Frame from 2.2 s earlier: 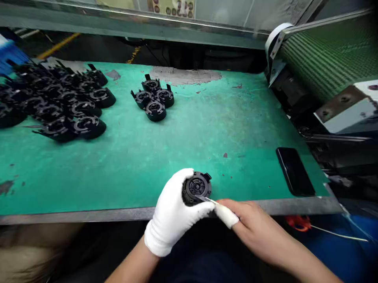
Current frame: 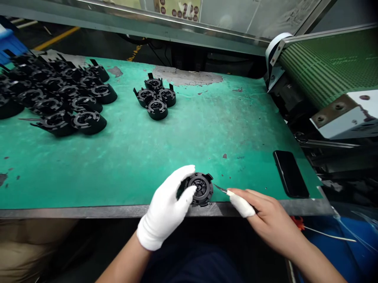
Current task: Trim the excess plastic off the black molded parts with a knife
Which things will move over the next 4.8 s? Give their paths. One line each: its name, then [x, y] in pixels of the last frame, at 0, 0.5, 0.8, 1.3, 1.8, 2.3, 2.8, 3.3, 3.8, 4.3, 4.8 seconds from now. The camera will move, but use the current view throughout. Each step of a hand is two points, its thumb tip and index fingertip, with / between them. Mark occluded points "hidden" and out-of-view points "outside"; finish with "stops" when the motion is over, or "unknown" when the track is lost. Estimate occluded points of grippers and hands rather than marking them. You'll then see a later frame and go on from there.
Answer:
black round molded plastic part: [199, 189] [200, 187] [200, 185] [199, 185] [198, 192] [199, 192] [199, 193] [198, 194] [180, 185] stops
small metal trimming knife: [226, 191] [220, 191] [217, 190] [216, 191] [216, 204] [215, 206] [211, 203] [214, 207] [210, 194] [199, 183] [198, 178]
left hand: [191, 188]/[193, 171] [206, 193]/[207, 172] [201, 195]/[202, 166] [200, 195]/[201, 167] [211, 209]/[190, 172] [211, 208]/[193, 174] [210, 209]/[193, 175] [206, 208]/[194, 172] [192, 202]/[174, 165] [192, 196]/[175, 166] [192, 193]/[177, 167]
right hand: [241, 203]/[226, 193] [231, 193]/[221, 189] [230, 192]/[219, 187] [231, 192]/[218, 186] [241, 220]/[218, 201] [239, 224]/[215, 202] [235, 220]/[212, 203] [231, 217]/[212, 212] [232, 204]/[213, 193] [216, 183]/[202, 178] [213, 183]/[202, 176]

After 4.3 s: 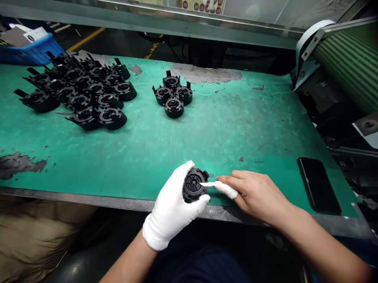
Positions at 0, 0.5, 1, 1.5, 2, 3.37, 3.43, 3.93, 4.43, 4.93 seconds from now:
black round molded plastic part: [195, 185] [197, 185] [198, 185] [197, 188] [199, 189] [200, 192] [199, 191] [198, 191] [202, 189] [194, 193]
small metal trimming knife: [213, 184] [212, 179] [211, 179] [219, 189] [219, 194] [217, 211] [211, 212] [216, 207] [220, 202] [225, 196]
left hand: [207, 197]/[192, 165] [207, 193]/[193, 166] [208, 192]/[193, 167] [207, 199]/[194, 168] [208, 208]/[202, 167] [209, 202]/[195, 172] [208, 200]/[195, 173] [210, 199]/[193, 171] [207, 197]/[195, 172] [193, 204]/[196, 173]
right hand: [232, 186]/[217, 179] [228, 186]/[217, 177] [225, 187]/[215, 178] [239, 203]/[220, 189] [240, 208]/[216, 195] [222, 221]/[215, 222] [215, 229]/[210, 230] unknown

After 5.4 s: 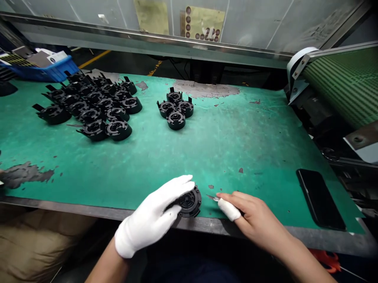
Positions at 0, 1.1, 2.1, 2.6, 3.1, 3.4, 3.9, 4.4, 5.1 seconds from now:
black round molded plastic part: [189, 201] [188, 200] [204, 237] [203, 245] [203, 249] [202, 243] [211, 253] [199, 241] [194, 231]
small metal trimming knife: [217, 200] [210, 193] [230, 238] [217, 236] [215, 232] [218, 232] [250, 252] [221, 237] [209, 227]
left hand: [176, 206]/[193, 185] [201, 211]/[187, 179] [200, 237]/[204, 214] [191, 243]/[206, 226] [192, 243]/[206, 227] [192, 242]/[207, 227] outside/[190, 220] [207, 234]/[209, 214] [203, 235]/[207, 230]
right hand: [228, 207]/[215, 199] [225, 197]/[211, 190] [222, 244]/[217, 234] [225, 241]/[223, 265] [221, 234]/[222, 261] [225, 238]/[221, 257] [227, 253]/[215, 231] [232, 242]/[217, 257] [216, 232]/[212, 253]

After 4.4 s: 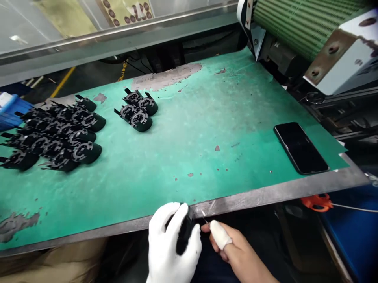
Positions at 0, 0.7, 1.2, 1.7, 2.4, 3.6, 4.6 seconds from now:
black round molded plastic part: [184, 233] [182, 224] [183, 223] [183, 225] [184, 227] hidden [120, 124]
small metal trimming knife: [207, 222] [196, 216] [198, 219] [200, 217] [198, 218] [264, 154] [246, 150]
left hand: [190, 224]/[184, 207] [190, 225]/[187, 222] [190, 225]/[187, 223] [190, 227]/[191, 228] [191, 229]/[193, 233] unknown
right hand: [214, 224]/[208, 240] [201, 219]/[202, 239] [203, 220]/[200, 240] [205, 219]/[206, 239] [201, 219]/[212, 239] [259, 164]/[256, 151] [249, 156]/[247, 150]

